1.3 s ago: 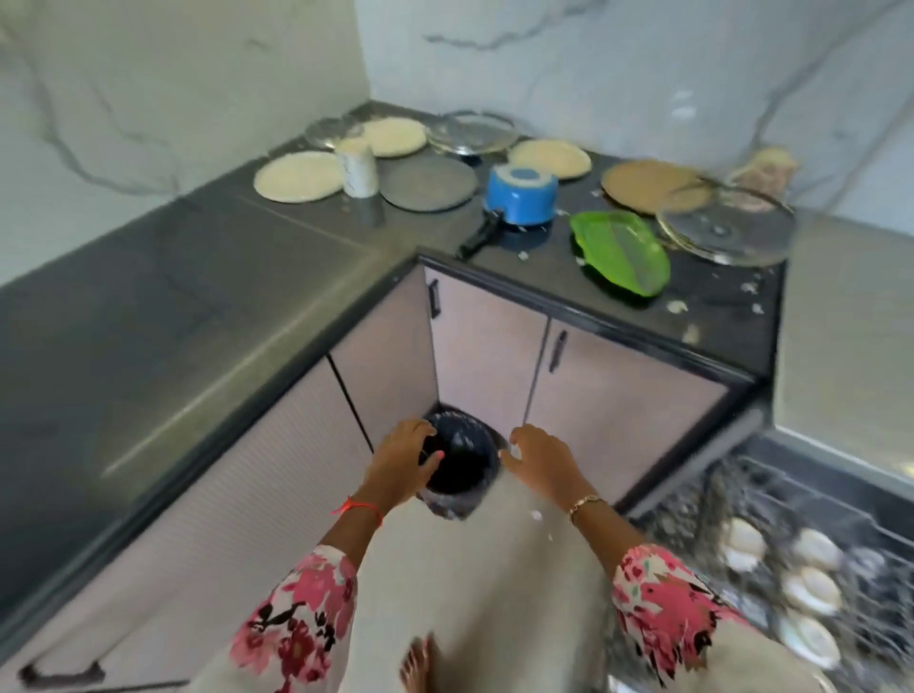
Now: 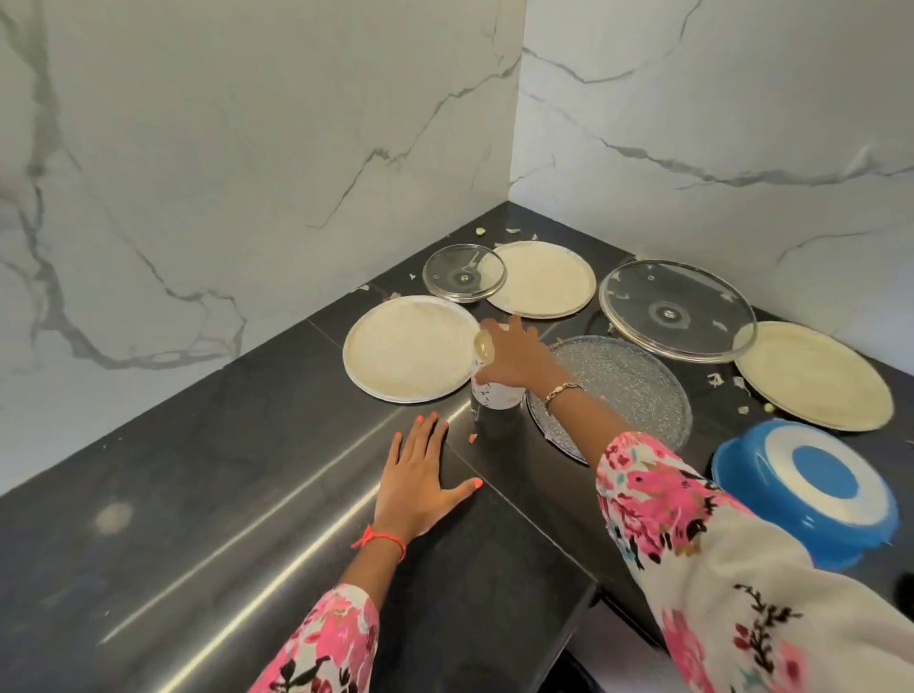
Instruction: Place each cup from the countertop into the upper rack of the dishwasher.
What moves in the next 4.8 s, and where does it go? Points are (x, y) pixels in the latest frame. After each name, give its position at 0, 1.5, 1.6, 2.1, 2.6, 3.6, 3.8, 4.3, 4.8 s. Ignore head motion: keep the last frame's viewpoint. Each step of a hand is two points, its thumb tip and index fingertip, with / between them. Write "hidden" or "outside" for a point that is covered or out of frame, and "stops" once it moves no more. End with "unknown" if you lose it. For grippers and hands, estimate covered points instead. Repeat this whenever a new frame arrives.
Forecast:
cream mug with dark dots: (496, 374) hidden hidden hidden outside outside stops

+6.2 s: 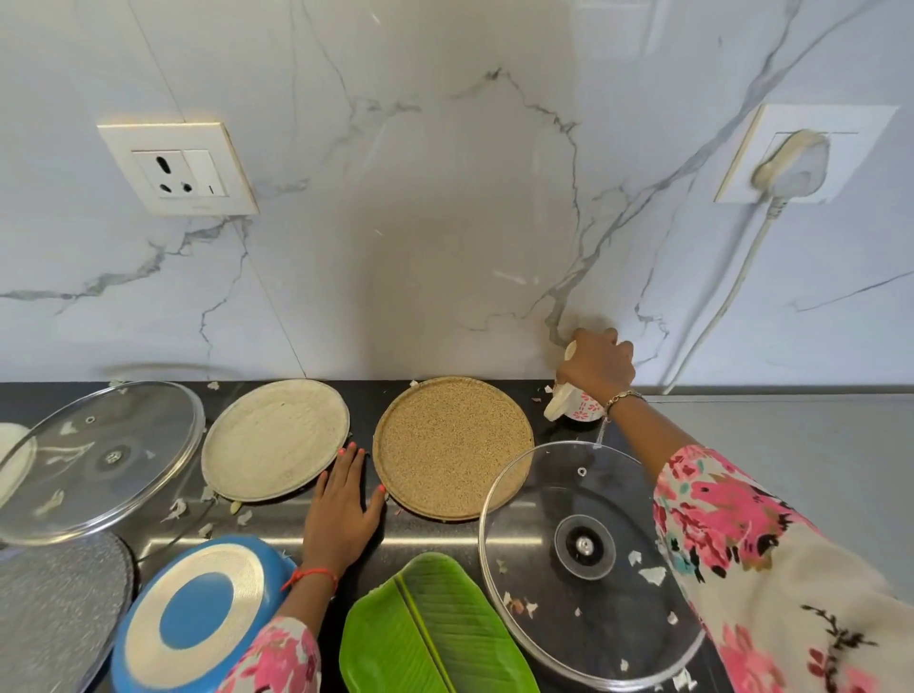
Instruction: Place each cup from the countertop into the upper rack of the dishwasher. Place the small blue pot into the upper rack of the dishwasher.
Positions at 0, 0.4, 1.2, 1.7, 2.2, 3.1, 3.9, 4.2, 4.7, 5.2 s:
cream mug with pink flowers: (580, 393) (554, 386) outside hidden hidden outside outside outside outside outside
left hand: (381, 486)/(360, 449) (373, 491)/(354, 455) outside unknown
right hand: (561, 375)/(574, 347) (531, 374)/(528, 324) outside unknown

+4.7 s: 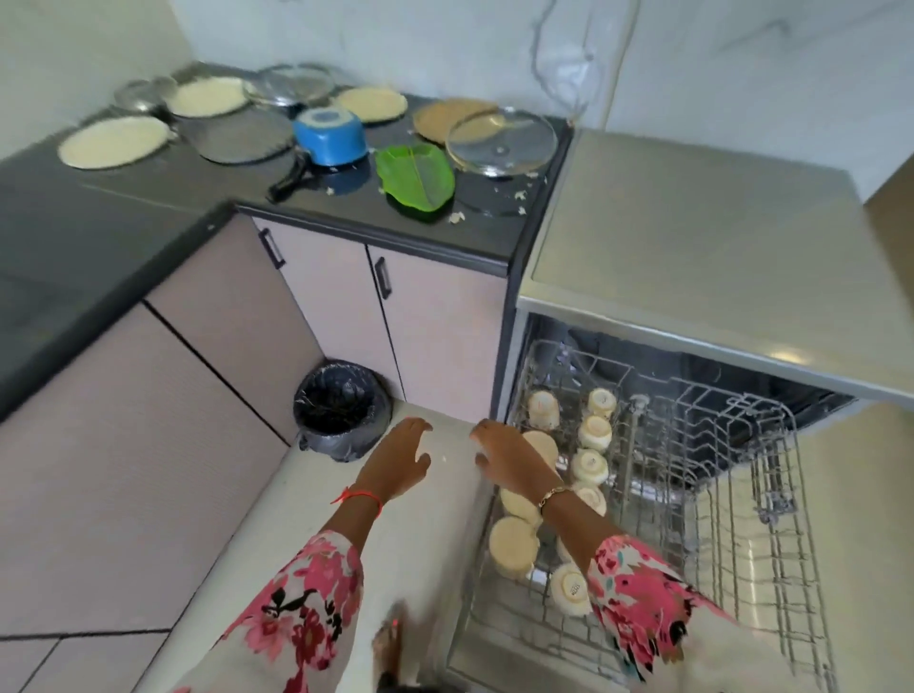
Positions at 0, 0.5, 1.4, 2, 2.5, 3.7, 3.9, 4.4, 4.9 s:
small blue pot with black handle: (330, 136) (330, 136) (330, 136) (329, 131) (326, 124) (490, 453) (590, 517) (721, 535) (690, 438)
left hand: (424, 453)/(429, 427) (262, 350)/(272, 333) (250, 187)/(252, 172) (245, 177)/(255, 170) (254, 190)/(254, 173) (395, 518)/(406, 467) (477, 587)/(477, 523) (549, 544)/(540, 502) (530, 426)/(530, 395)
right hand: (481, 452)/(477, 439) (331, 300)/(338, 301) (281, 137)/(293, 156) (311, 157)/(323, 160) (316, 158)/(325, 162) (482, 537)/(491, 553) (579, 607)/(592, 632) (706, 612)/(716, 632) (675, 481)/(681, 486)

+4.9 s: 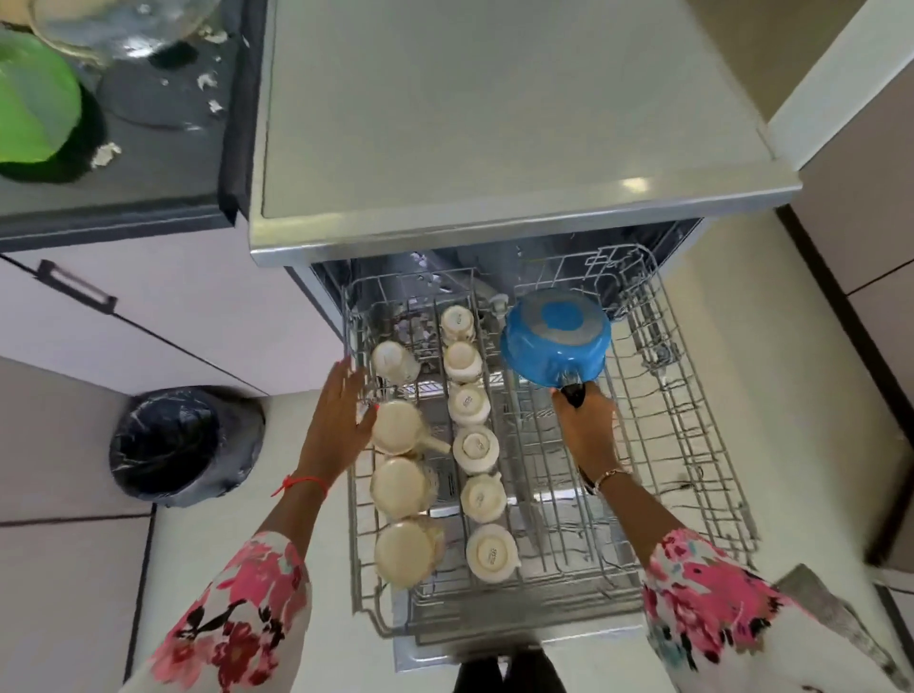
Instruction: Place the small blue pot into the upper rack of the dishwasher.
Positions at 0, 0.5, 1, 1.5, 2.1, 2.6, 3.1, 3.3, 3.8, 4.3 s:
upper dishwasher wire rack: (536, 436) (536, 436) (536, 436) (536, 436) (536, 436) (536, 436) (536, 436) (531, 432) (530, 430) (522, 358)
left hand: (372, 407)/(357, 367) (356, 397)/(348, 347) (358, 401)/(350, 348) (357, 401)/(349, 348) (364, 401)/(350, 354) (489, 573)/(478, 530) (526, 627)/(519, 600) (529, 615)/(521, 595) (531, 608)/(546, 604) (510, 514)/(525, 507)
right hand: (555, 392)/(564, 394) (546, 381)/(556, 376) (556, 375)/(568, 368) (549, 380)/(561, 382) (566, 407)/(593, 385) (615, 544)/(621, 539) (611, 628)/(607, 598) (598, 613)/(599, 612) (597, 601)/(592, 601) (578, 506)/(574, 502)

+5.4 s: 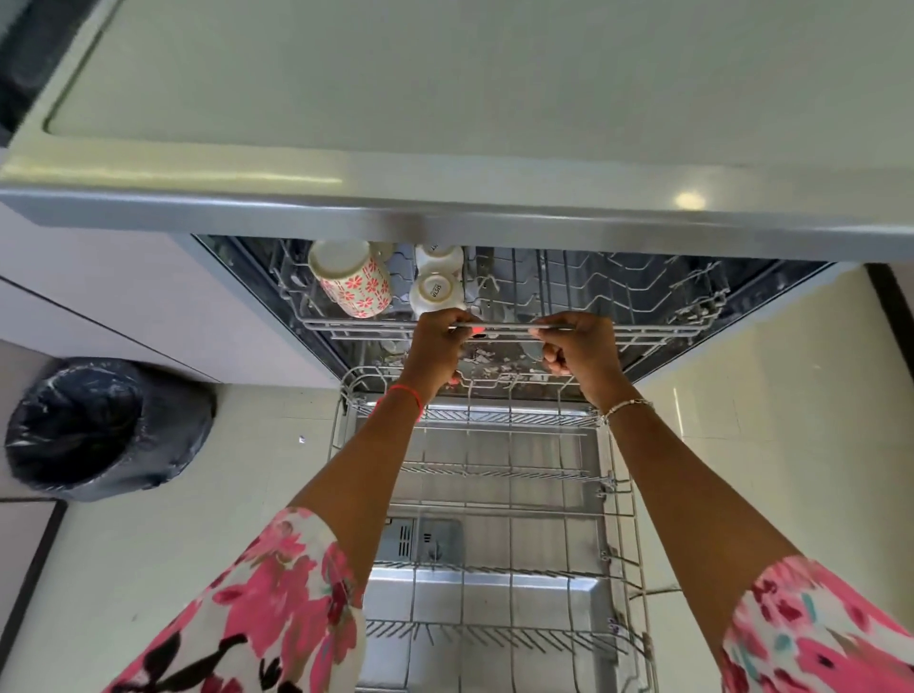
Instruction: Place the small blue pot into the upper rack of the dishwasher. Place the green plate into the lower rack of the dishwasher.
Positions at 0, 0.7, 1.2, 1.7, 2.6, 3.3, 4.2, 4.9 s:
left hand: (465, 328)/(473, 326) (449, 501)/(431, 428) outside outside outside outside outside outside
right hand: (535, 330)/(532, 330) (525, 468)/(559, 384) outside outside outside outside outside outside

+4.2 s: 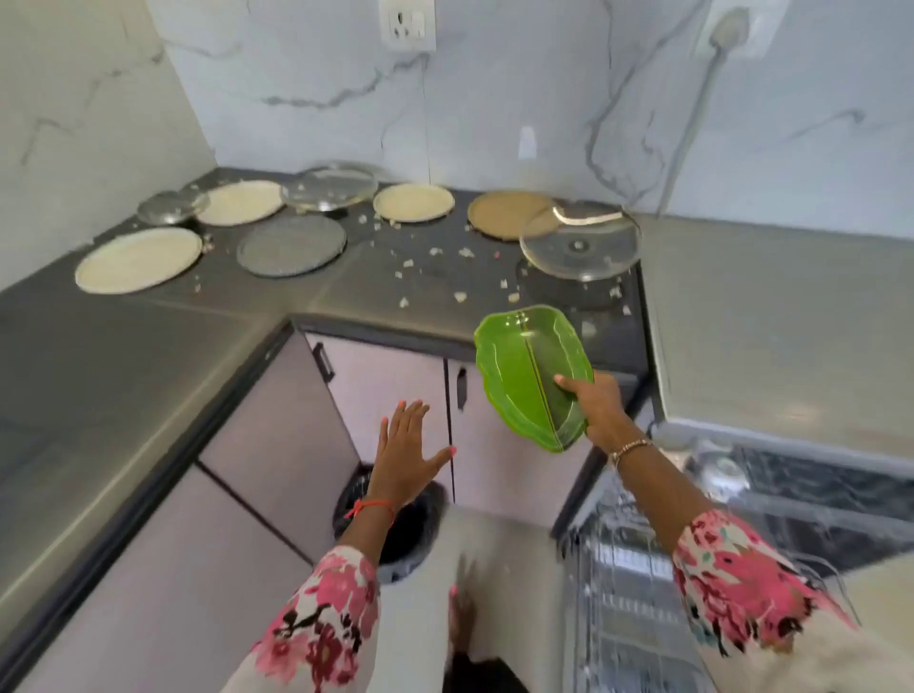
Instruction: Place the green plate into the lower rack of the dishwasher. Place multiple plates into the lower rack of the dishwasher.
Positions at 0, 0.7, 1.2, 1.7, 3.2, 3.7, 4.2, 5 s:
green leaf-shaped plate: (533, 376) outside outside (773, 618) (775, 609) (775, 609) hidden hidden
left hand: (452, 448)/(425, 406) outside outside/(692, 654) (602, 622)/(588, 588) (716, 672)/(676, 612) (611, 651)/(575, 588) (427, 441)/(411, 410) (390, 250)/(381, 240)
right hand: (554, 387)/(557, 382) outside outside (796, 638)/(790, 623) (775, 664)/(767, 624) (685, 622)/(673, 570) (516, 425)/(522, 436) (455, 200)/(458, 215)

